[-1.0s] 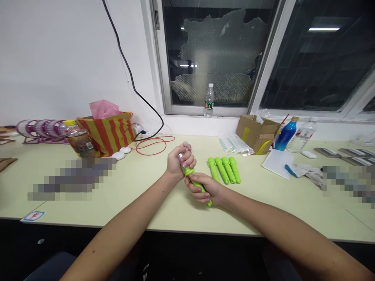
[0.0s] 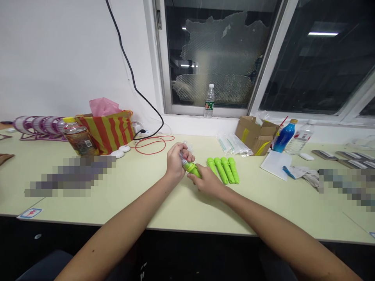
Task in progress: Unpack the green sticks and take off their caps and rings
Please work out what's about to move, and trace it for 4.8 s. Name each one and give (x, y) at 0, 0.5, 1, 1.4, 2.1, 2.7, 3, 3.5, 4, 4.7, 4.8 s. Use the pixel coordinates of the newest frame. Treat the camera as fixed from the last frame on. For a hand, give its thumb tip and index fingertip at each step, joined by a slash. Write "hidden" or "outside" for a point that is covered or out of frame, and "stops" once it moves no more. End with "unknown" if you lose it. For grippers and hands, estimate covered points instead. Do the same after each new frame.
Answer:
green plastic stick: (197, 173) (199, 185) (195, 173) (195, 174) (199, 185) (201, 178) (202, 175) (201, 174) (202, 174) (205, 171) (205, 171)
clear plastic cap: (183, 158) (183, 161) (182, 159) (182, 159) (185, 161) (189, 152) (197, 148) (197, 145) (176, 135) (182, 163) (182, 163)
left hand: (185, 147)/(184, 148) (188, 147)/(189, 150) (185, 147)/(186, 150) (186, 148)/(185, 150) (188, 148)/(189, 151) (189, 152)/(194, 142) (198, 156)/(200, 142) (200, 152)/(200, 147) (181, 142)/(179, 138) (184, 170)/(180, 165) (184, 170)/(180, 165)
right hand: (189, 174)/(191, 175) (195, 170)/(190, 181) (187, 174)/(194, 178) (186, 175)/(192, 173) (188, 178)/(189, 173) (197, 164)/(195, 170) (198, 164)/(199, 164) (200, 160)/(197, 165) (199, 164)/(196, 166) (204, 162)/(200, 164) (203, 162)/(200, 164)

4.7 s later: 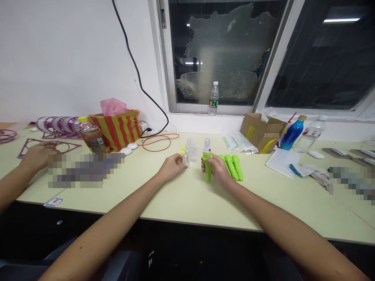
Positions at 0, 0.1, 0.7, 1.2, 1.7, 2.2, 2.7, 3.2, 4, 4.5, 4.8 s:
green plastic stick: (208, 167) (208, 167) (208, 168) (208, 175) (207, 179) (209, 191) (209, 189) (210, 189) (206, 163) (204, 160) (204, 164)
small translucent light insert with red button: (207, 146) (207, 146) (206, 147) (195, 155) (190, 156) (194, 160) (193, 161) (194, 160) hidden hidden hidden
left hand: (188, 167)/(184, 162) (188, 167)/(184, 162) (189, 166)/(184, 162) (182, 154)/(183, 152) (184, 150)/(184, 150) (195, 156)/(197, 153) (195, 158)/(196, 157) (195, 159)/(196, 156) (203, 159)/(203, 151) (207, 166)/(210, 154) (205, 170)/(211, 160)
right hand: (207, 158)/(204, 160) (207, 159)/(204, 161) (206, 159)/(203, 161) (201, 163)/(200, 170) (198, 170)/(198, 177) (201, 187)/(200, 194) (200, 184)/(201, 190) (200, 184)/(201, 190) (213, 151)/(203, 153) (204, 161)/(205, 153) (206, 165)/(206, 160)

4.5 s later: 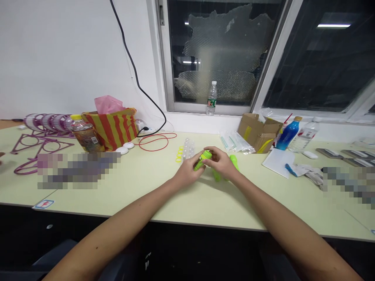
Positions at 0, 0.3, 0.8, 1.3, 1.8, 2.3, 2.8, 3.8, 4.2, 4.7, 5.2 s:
green plastic stick: (202, 160) (202, 164) (202, 164) (203, 165) (202, 166) (203, 168) (205, 168) (208, 162) (208, 162) (207, 166) (209, 165)
left hand: (206, 166)/(209, 154) (203, 170)/(209, 160) (202, 170)/(209, 163) (203, 171)/(207, 169) (203, 171)/(207, 166) (205, 172)/(208, 170) (206, 173)/(207, 170) (206, 169)/(207, 157) (205, 170)/(209, 157) (206, 172)/(208, 162) (206, 172)/(208, 164)
right hand: (203, 161)/(203, 153) (204, 165)/(204, 160) (206, 159)/(205, 162) (204, 165)/(206, 164) (205, 163)/(206, 163) (209, 163)/(205, 161) (212, 162)/(213, 166) (209, 167)/(208, 155) (209, 161)/(205, 159) (211, 163)/(210, 165) (215, 162)/(215, 165)

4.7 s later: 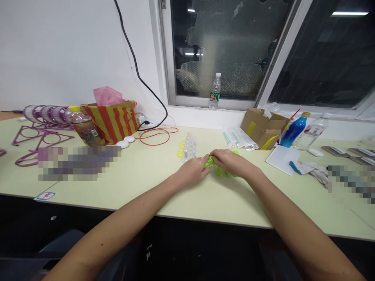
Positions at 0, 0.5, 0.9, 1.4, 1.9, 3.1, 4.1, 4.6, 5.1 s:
green plastic stick: (209, 162) (211, 161) (212, 160) (214, 159) (215, 158) (212, 159) (205, 155) (210, 172) (215, 168)
left hand: (208, 168)/(210, 158) (207, 168)/(210, 159) (207, 166)/(212, 157) (207, 167)/(212, 157) (208, 166)/(213, 154) (201, 167)/(210, 160) (208, 160)/(207, 152) (210, 160)/(206, 153) (207, 159)/(207, 154)
right hand: (213, 159)/(212, 161) (217, 157)/(218, 161) (220, 157)/(220, 156) (220, 157)/(229, 150) (221, 156)/(232, 150) unknown

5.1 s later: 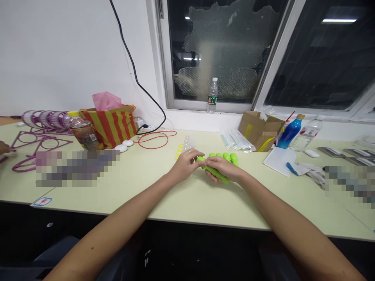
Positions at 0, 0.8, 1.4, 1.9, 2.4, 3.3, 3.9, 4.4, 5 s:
green plastic stick: (213, 170) (208, 165) (209, 165) (209, 164) (210, 162) (212, 163) (211, 163) (211, 163) (244, 155)
left hand: (204, 162)/(205, 157) (204, 166)/(203, 160) (199, 163)/(204, 158) (203, 165)/(205, 159) (203, 162)/(203, 157) (204, 164)/(201, 157) (201, 160)/(205, 155) (198, 152)/(197, 154) (199, 156)/(197, 154)
right hand: (204, 161)/(205, 169) (202, 165)/(209, 170) (203, 168)/(207, 169) (202, 167)/(205, 167) (203, 164)/(208, 167) (204, 165)/(213, 167) (205, 165)/(213, 167) (205, 164)/(210, 165) (236, 148)/(240, 153)

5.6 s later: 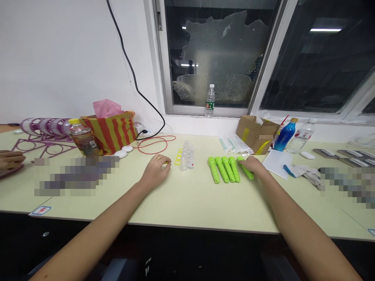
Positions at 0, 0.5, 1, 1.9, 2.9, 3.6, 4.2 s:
yellow plastic ring: (167, 164) (175, 165) stops
left hand: (169, 165)/(172, 165) (174, 170)/(178, 163) (174, 170)/(178, 165) (169, 165)/(173, 161) (165, 162)/(167, 159) (170, 155)/(171, 154) (170, 155)/(172, 154)

